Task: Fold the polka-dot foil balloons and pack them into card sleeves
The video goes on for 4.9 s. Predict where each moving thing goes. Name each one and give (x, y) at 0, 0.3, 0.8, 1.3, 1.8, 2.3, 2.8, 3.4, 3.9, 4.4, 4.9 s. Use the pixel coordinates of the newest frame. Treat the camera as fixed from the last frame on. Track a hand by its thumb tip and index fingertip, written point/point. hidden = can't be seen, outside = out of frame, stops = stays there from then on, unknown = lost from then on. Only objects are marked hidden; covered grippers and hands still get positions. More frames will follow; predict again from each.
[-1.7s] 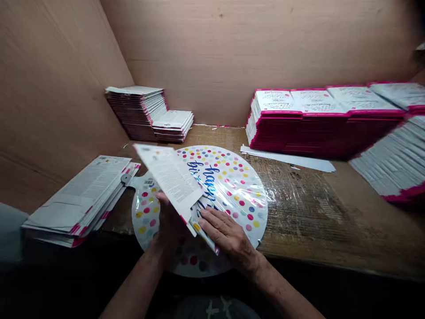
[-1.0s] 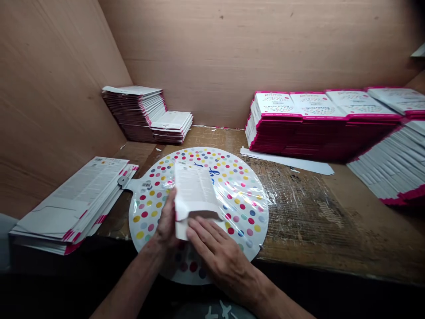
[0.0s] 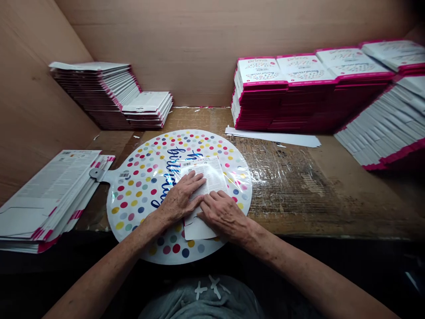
white card sleeve with pink trim: (203, 195) (211, 196) (208, 200) (213, 190) (223, 199) (185, 172) (154, 133) (144, 101) stops
polka-dot foil birthday balloon: (173, 182) (173, 182) (173, 182) (173, 182) (173, 182) (173, 182) (173, 182) (174, 184) (185, 193) (175, 198) (193, 197)
left hand: (201, 196)/(207, 181) (212, 199)/(215, 183) (205, 250)/(206, 229) (202, 211)/(194, 201) (201, 222)/(191, 215) (175, 191)/(176, 187) (126, 144)/(128, 151) (114, 205)/(108, 214) (102, 202)/(107, 209) (119, 188)/(119, 183) (185, 241)/(164, 261)
right hand: (201, 210)/(203, 210) (228, 236)/(239, 235) (226, 245)/(221, 233) (232, 235)/(228, 219) (239, 235)/(229, 226) (182, 197)/(186, 195) (147, 219)/(146, 225) (117, 189)/(125, 192) (115, 181)/(122, 182) (172, 166)/(173, 175) (201, 173)/(202, 165)

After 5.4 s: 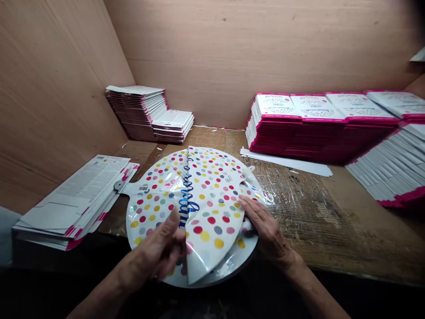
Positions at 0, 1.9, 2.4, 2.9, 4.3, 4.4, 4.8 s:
polka-dot foil birthday balloon: (214, 211) (209, 188) (189, 222) (175, 217) (168, 192) (167, 194) (180, 192)
left hand: (184, 208)/(175, 243) (199, 191)/(198, 197) (180, 211)/(171, 215) (159, 255)/(174, 215) (148, 206)/(146, 203) (148, 206)/(149, 201) (167, 199)/(168, 194)

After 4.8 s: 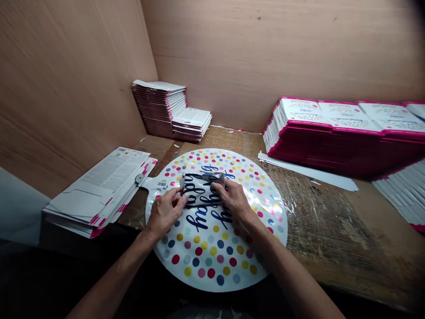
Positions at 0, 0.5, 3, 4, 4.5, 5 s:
white card sleeve with pink trim: (101, 183) (101, 183) (206, 185) (203, 185) (203, 175) (209, 170)
polka-dot foil birthday balloon: (203, 191) (196, 190) (258, 242) (223, 229) (221, 222) (223, 213)
left hand: (187, 197)/(186, 191) (183, 195)/(178, 190) (231, 186)/(218, 193) (199, 197)/(198, 195) (197, 192)/(196, 198) (205, 193)/(205, 198)
right hand: (216, 184)/(217, 191) (191, 181)/(194, 174) (258, 223)/(262, 231) (219, 209)/(227, 213) (223, 202)/(226, 196) (226, 191)/(231, 198)

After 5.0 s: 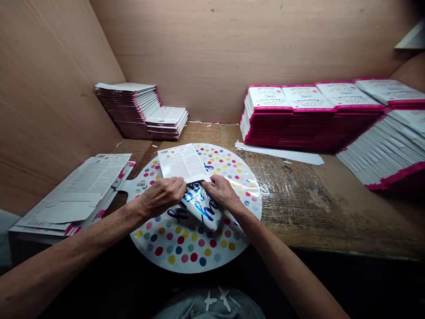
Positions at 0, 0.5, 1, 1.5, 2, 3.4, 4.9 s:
white card sleeve with pink trim: (183, 165) (189, 166) (189, 171) (195, 181) (218, 205) (233, 211) (237, 214)
polka-dot foil birthday balloon: (203, 204) (202, 192) (203, 214) hidden hidden hidden hidden
left hand: (180, 187)/(182, 192) (190, 181)/(186, 181) (162, 180)/(203, 174) (180, 179)/(207, 185) (221, 206)/(220, 199) (230, 210)/(231, 198) (234, 213)/(234, 200)
right hand: (203, 183)/(209, 188) (203, 200)/(212, 177) (211, 224)/(194, 212) (192, 218)/(186, 204) (231, 226)/(226, 223) (221, 228)/(228, 227) (246, 237)/(245, 236)

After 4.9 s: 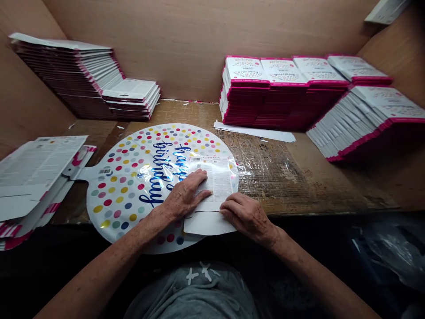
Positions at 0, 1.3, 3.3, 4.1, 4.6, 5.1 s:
white card sleeve with pink trim: (211, 193) (207, 182) (130, 90) stops
polka-dot foil birthday balloon: (161, 179) (161, 179) (170, 185) (181, 174) (179, 176) (183, 177)
left hand: (209, 193)/(209, 181) (201, 224)/(203, 214) (115, 178)/(104, 168) (62, 192)/(70, 179) (90, 179)/(103, 175) (97, 172)/(103, 179)
right hand: (220, 214)/(219, 214) (224, 216)/(219, 212) (226, 162)/(233, 169) (87, 184)/(92, 186) (107, 170)/(109, 178) (106, 174)/(106, 179)

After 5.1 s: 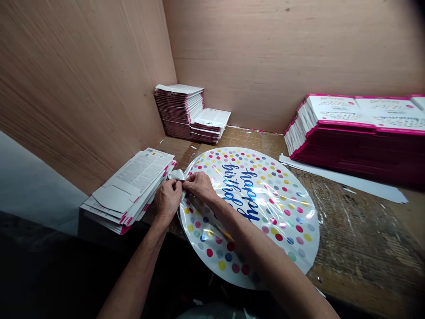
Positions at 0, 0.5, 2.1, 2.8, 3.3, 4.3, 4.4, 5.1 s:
polka-dot foil birthday balloon: (246, 206) (242, 210) (249, 217) (261, 217) (253, 177) (256, 173) (261, 182) (236, 213)
left hand: (180, 182)/(180, 187) (197, 193)/(195, 184) (214, 267)/(211, 286) (232, 215)/(225, 210) unknown
right hand: (185, 185)/(185, 189) (258, 176)/(260, 184) (238, 170)/(236, 160) (295, 265)/(295, 245) (281, 174)/(284, 186) (274, 198)/(266, 192) (268, 206)/(262, 203) (261, 237)/(247, 218)

